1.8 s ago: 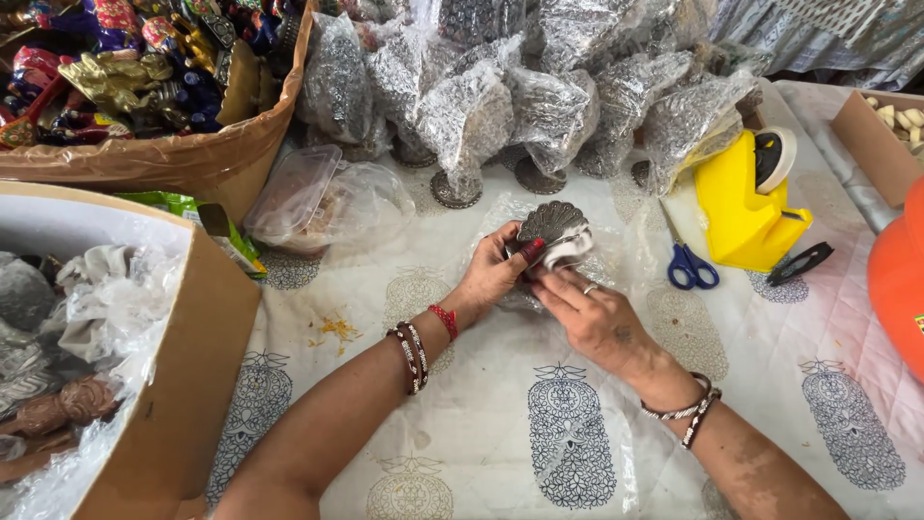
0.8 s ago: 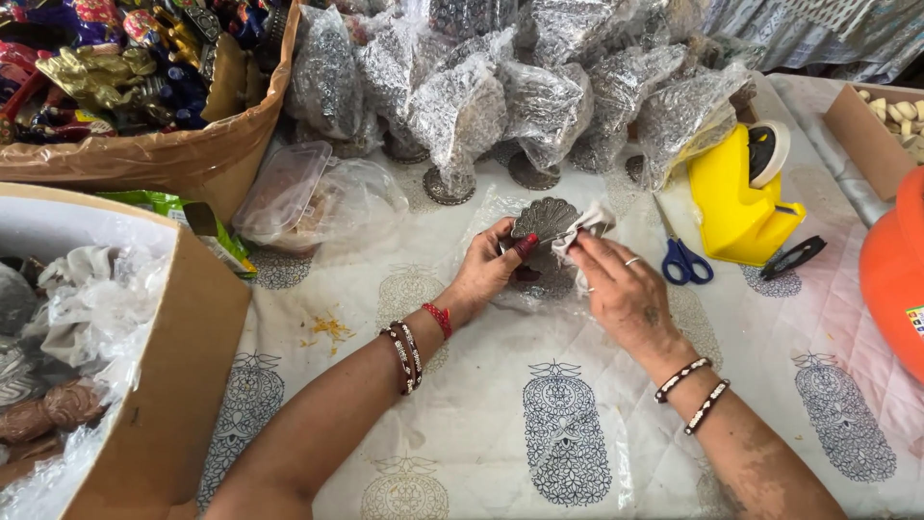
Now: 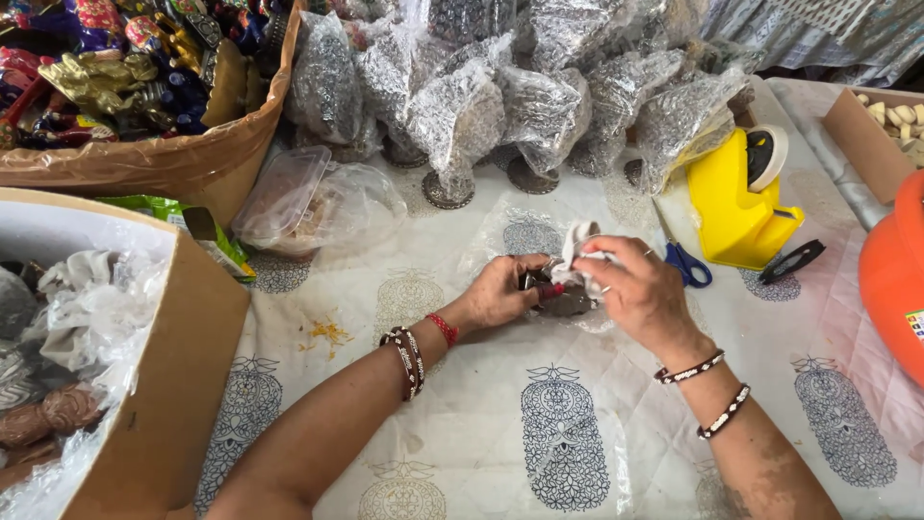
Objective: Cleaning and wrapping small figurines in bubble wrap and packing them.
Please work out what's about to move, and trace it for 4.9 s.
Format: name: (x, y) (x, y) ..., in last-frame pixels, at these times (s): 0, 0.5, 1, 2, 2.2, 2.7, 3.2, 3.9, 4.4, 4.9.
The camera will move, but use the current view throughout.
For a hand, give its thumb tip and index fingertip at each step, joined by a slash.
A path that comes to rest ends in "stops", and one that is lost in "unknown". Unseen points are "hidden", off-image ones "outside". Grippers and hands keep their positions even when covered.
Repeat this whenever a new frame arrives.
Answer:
dark metal figurine with scalloped fan: (557, 292) (537, 236) (558, 267) (541, 291) stops
white cleaning cloth: (577, 257) (584, 276) (673, 231) (586, 282) (571, 291) hidden hidden (570, 289) stops
left hand: (534, 297)/(559, 270) (516, 247)/(523, 226) (533, 285)/(549, 259) (613, 365)/(623, 295) (746, 399)/(769, 322) (875, 380)/(844, 318) (689, 319)/(629, 284) (688, 446)/(634, 392) unknown
right hand: (606, 271)/(580, 264) (596, 289)/(575, 277) (688, 239)/(682, 206) (587, 282)/(580, 269) (580, 284)/(571, 271) unknown

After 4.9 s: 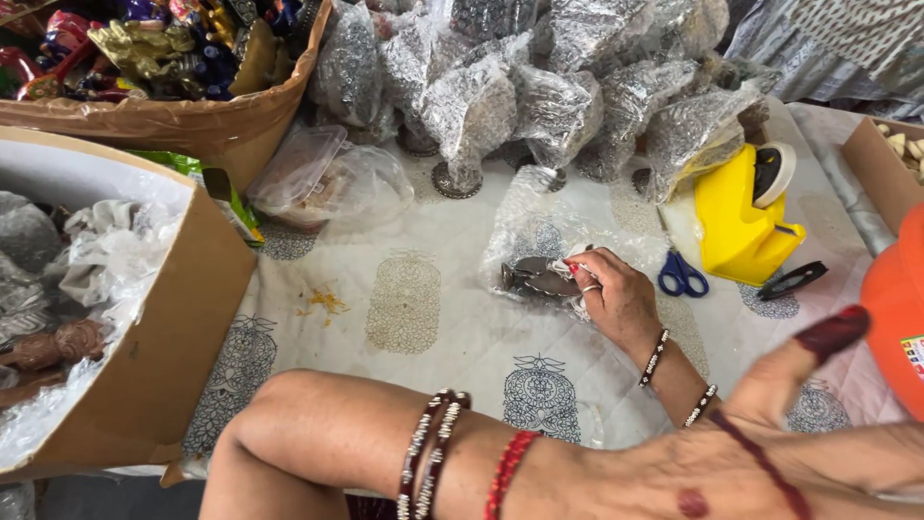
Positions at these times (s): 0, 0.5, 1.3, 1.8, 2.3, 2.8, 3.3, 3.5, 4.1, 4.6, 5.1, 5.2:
dark metal figurine with scalloped fan: (539, 279) (539, 279) (552, 275) (558, 284) (557, 280) (564, 279) (560, 273) (563, 273) (561, 263) (559, 262) (565, 267) (571, 269)
white cleaning cloth: (575, 277) (579, 284) (591, 290) (601, 287) (588, 256) (597, 259) (586, 288) (601, 278) (589, 284) (588, 287) (645, 265) (672, 263)
right hand: (578, 269)/(571, 261) (584, 275)/(578, 266) (592, 278)/(584, 268) (604, 270)/(601, 257) (595, 288)/(576, 250) (611, 277)/(601, 253) (578, 292)/(582, 283) (594, 283)/(597, 273) (581, 292)/(582, 281) (582, 290)/(584, 271) (650, 257)/(655, 247) (679, 250)/(686, 239)

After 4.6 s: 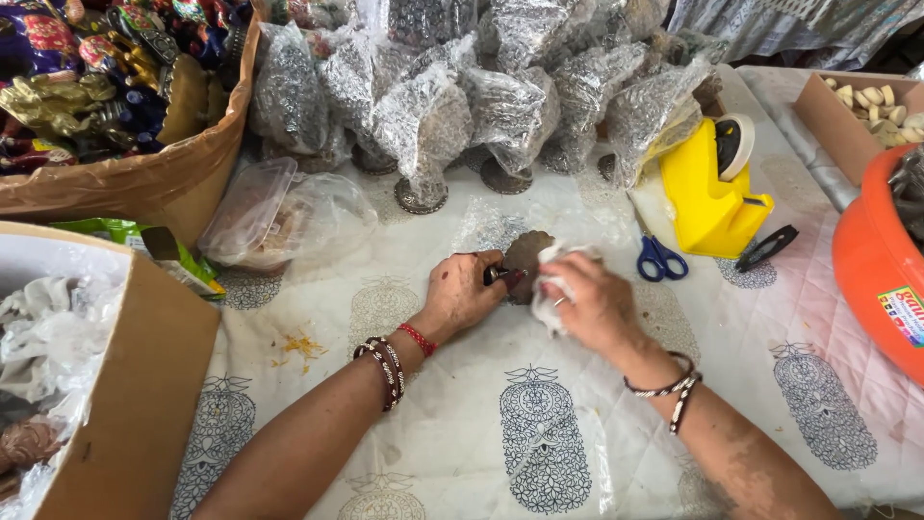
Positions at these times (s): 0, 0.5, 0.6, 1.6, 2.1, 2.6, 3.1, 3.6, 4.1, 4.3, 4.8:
white cleaning cloth: (553, 285) (606, 254) (632, 248) (630, 254) (604, 259) (604, 261) (607, 258) (573, 267) (574, 271) (548, 286) (550, 282)
left hand: (506, 281)/(504, 266) (508, 281)/(499, 246) (515, 281)/(513, 244) (647, 327)/(648, 320) unknown
right hand: (548, 288)/(546, 268) (608, 245)/(612, 235) (635, 235)/(640, 222) (637, 240)/(640, 228) (600, 264)/(602, 255) (599, 265)/(598, 253) (602, 260)/(602, 248) (568, 278)/(572, 264) (567, 278)/(571, 266) (539, 305)/(540, 293) (540, 306)/(537, 296)

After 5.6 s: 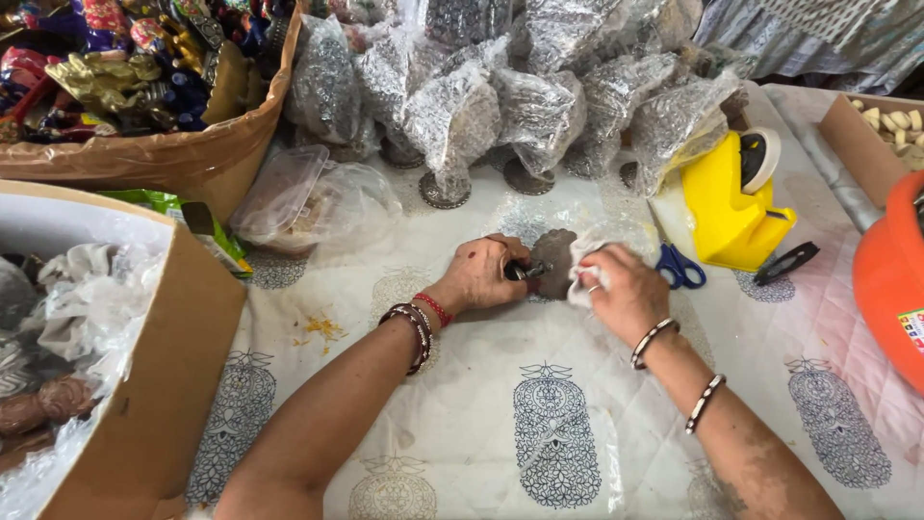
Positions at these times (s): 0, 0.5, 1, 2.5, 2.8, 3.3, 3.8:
dark metal figurine with scalloped fan: (549, 264) (563, 266) (571, 299) (576, 273) (563, 273) stops
white cleaning cloth: (593, 264) (621, 260) (584, 272) (636, 248) (665, 239) stops
left hand: (535, 287)/(522, 261) (526, 291)/(532, 263) (543, 302)/(548, 280) (535, 278)/(538, 263) (535, 273)/(532, 243) (587, 412)/(584, 373) (600, 414)/(603, 389)
right hand: (584, 279)/(583, 268) (616, 257)/(619, 244) (596, 269)/(596, 249) (642, 250)/(650, 234) (575, 271)/(588, 237) (591, 255)/(592, 240) (536, 223)/(533, 216)

